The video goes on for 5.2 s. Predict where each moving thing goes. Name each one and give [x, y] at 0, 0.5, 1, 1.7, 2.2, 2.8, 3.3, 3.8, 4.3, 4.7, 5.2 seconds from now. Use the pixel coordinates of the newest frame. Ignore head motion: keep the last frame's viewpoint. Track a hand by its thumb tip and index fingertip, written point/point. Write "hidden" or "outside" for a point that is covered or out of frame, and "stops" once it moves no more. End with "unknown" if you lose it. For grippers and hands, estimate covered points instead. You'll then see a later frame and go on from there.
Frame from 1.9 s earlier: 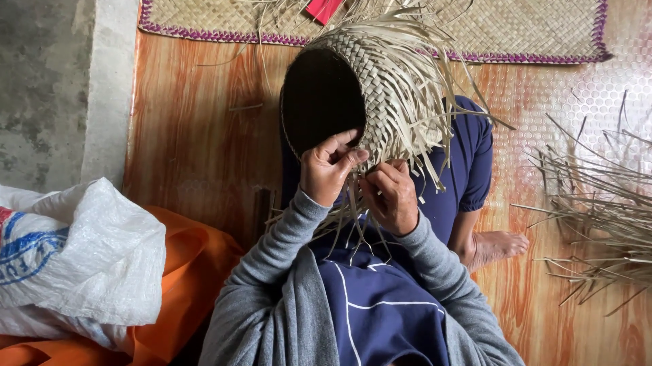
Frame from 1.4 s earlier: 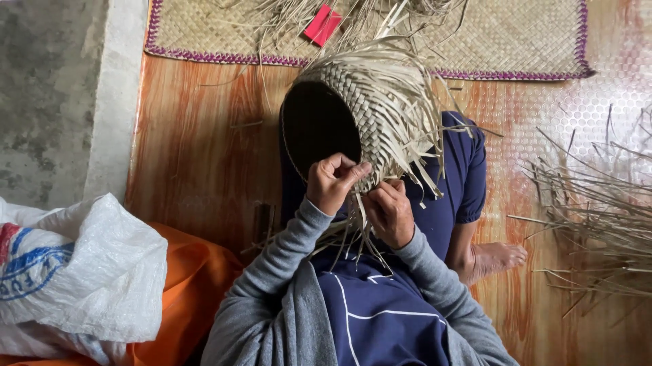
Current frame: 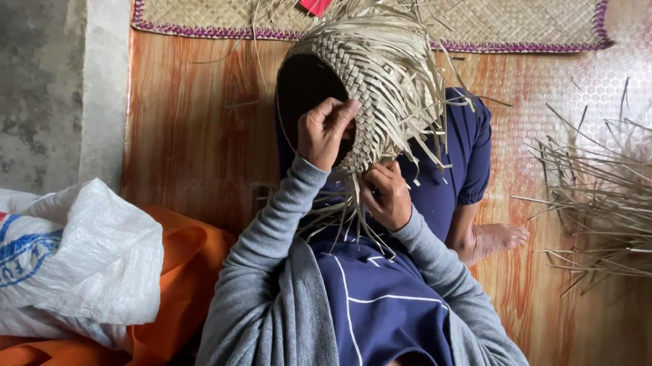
left hand: [355, 105]/[353, 116] [358, 150]/[350, 146] [363, 154]/[357, 141] [365, 150]/[356, 140] [363, 129]/[356, 145] [364, 156]/[360, 152] [366, 150]/[360, 146] [362, 140]/[357, 137] [364, 146]/[364, 122] [377, 162]/[367, 131] [372, 154]/[363, 133]
right hand: [356, 181]/[364, 187] [358, 170]/[366, 170] [360, 171]/[363, 169] [356, 174]/[364, 182] [359, 171]/[371, 179] [364, 180]/[371, 177] [358, 173]/[370, 182] [356, 176]/[369, 186] [370, 164]/[368, 164] [360, 181]/[377, 175] [354, 171]/[367, 181]

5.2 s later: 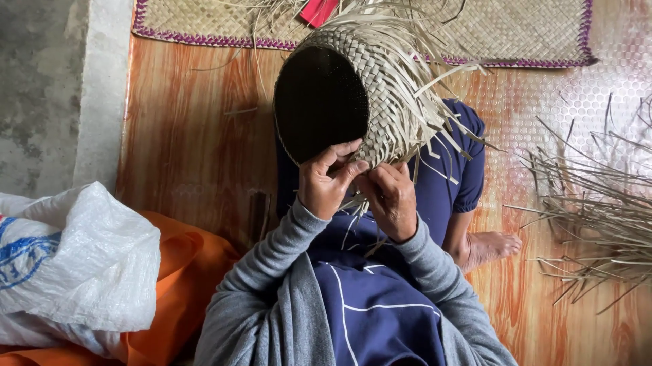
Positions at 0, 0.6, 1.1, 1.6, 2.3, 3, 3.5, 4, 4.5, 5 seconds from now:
left hand: [371, 162]/[363, 141] [365, 146]/[360, 149] [364, 161]/[363, 140] [379, 168]/[370, 150] [365, 153]/[362, 152] [370, 162]/[371, 138] [365, 161]/[352, 133] [361, 157]/[350, 136] [358, 152]/[354, 145] [340, 138]/[347, 132]
right hand: [354, 179]/[367, 188] [356, 180]/[369, 189] [373, 174]/[369, 177] [363, 180]/[374, 187] [359, 182]/[368, 191] [375, 166]/[378, 169] [361, 181]/[365, 185] [355, 186]/[363, 192] [356, 187]/[364, 193] [369, 168]/[376, 170]

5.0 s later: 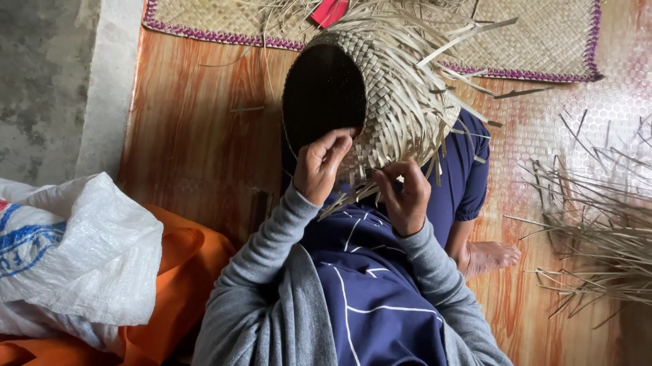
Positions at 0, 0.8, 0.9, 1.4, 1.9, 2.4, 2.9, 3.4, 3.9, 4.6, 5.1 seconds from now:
woven straw basket: [369, 96] [367, 101] [368, 102] [363, 97] [366, 98] [368, 97] [370, 105] [371, 106] [381, 97] [397, 81] [384, 73]
left hand: [348, 141]/[355, 135] [374, 171]/[361, 154] [371, 169]/[360, 153] [368, 145]/[366, 145] [370, 163]/[370, 133] [377, 159]/[377, 143] [381, 163]/[374, 155] [378, 161]/[368, 165] [351, 132]/[367, 138] [381, 148]/[388, 152] [358, 97]/[374, 91]
right hand: [375, 172]/[382, 174] [361, 181]/[369, 187] [360, 183]/[369, 189] [366, 176]/[371, 181] [385, 161]/[386, 159] [377, 167]/[385, 172] [370, 181]/[378, 189] [359, 188]/[369, 195] [392, 172]/[393, 181] [412, 166]/[433, 142] [394, 168]/[394, 163]

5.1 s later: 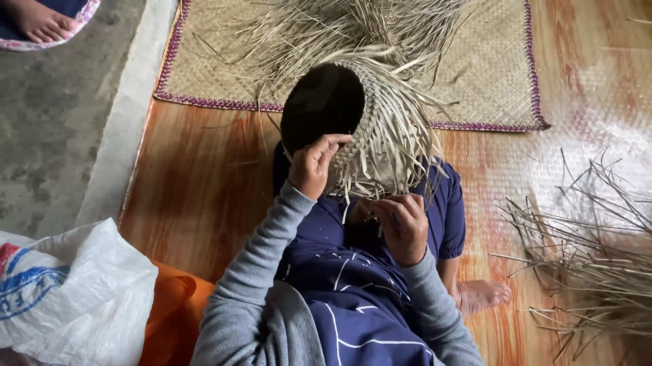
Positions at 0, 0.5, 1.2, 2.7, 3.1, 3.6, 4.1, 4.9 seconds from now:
woven straw basket: [357, 124] [382, 144] [396, 151] [353, 137] [373, 156] [359, 149] [348, 151] [356, 150]
left hand: [337, 145]/[350, 139] [391, 211]/[383, 219] [376, 195]/[356, 192] [338, 191]/[339, 191] [363, 199]/[362, 205] [338, 202]/[340, 200] [343, 199]/[337, 189] [335, 186]/[346, 183]
right hand: [375, 205]/[374, 200] [389, 221]/[390, 201] [425, 206]/[430, 207] [360, 206]/[359, 199] [386, 219]/[392, 200] [357, 211]/[367, 203] [334, 222]/[345, 224] [366, 220]/[370, 225]

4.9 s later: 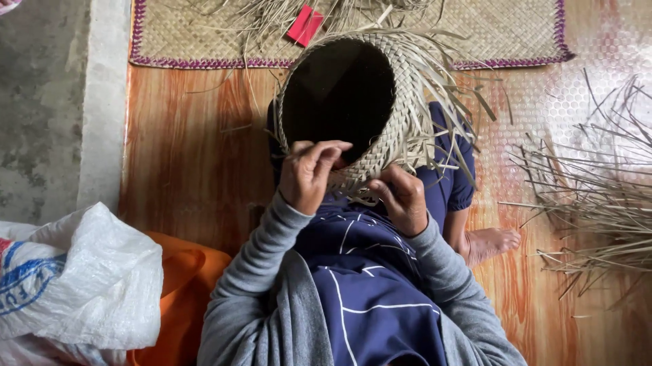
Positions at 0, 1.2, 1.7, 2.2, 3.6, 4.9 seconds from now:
woven straw basket: [357, 108] [421, 144] [397, 131] [404, 145] [397, 124] [407, 103]
left hand: [335, 149]/[347, 145] [396, 183]/[385, 183] [404, 204]/[404, 196] [362, 178]/[353, 183] [383, 183]/[392, 178] [384, 147]/[368, 145]
right hand: [370, 183]/[374, 188] [472, 213]/[474, 205] [426, 211]/[425, 205] [466, 197]/[470, 192] [399, 177]/[414, 182] [424, 158]/[446, 168]

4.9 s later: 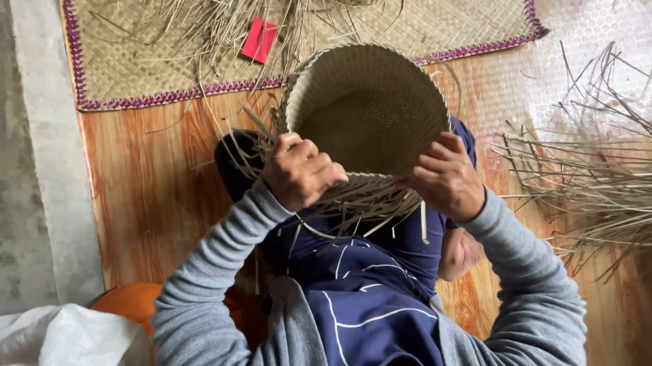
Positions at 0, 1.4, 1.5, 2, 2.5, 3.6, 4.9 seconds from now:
woven straw basket: [365, 122] [352, 106] [359, 107] [359, 123] [347, 112] [333, 90] [341, 115]
left hand: [348, 172]/[334, 170] [316, 134]/[278, 96] [330, 142]/[296, 102] [335, 173]/[299, 133] [251, 136]/[242, 126] [231, 42]/[250, 43] [329, 166]/[319, 165]
right hand: [391, 176]/[415, 180] [389, 174]/[392, 163] [397, 174]/[401, 165] [415, 153]/[430, 117] [446, 116]/[442, 102] [443, 118]/[405, 128] [386, 156]/[389, 154]

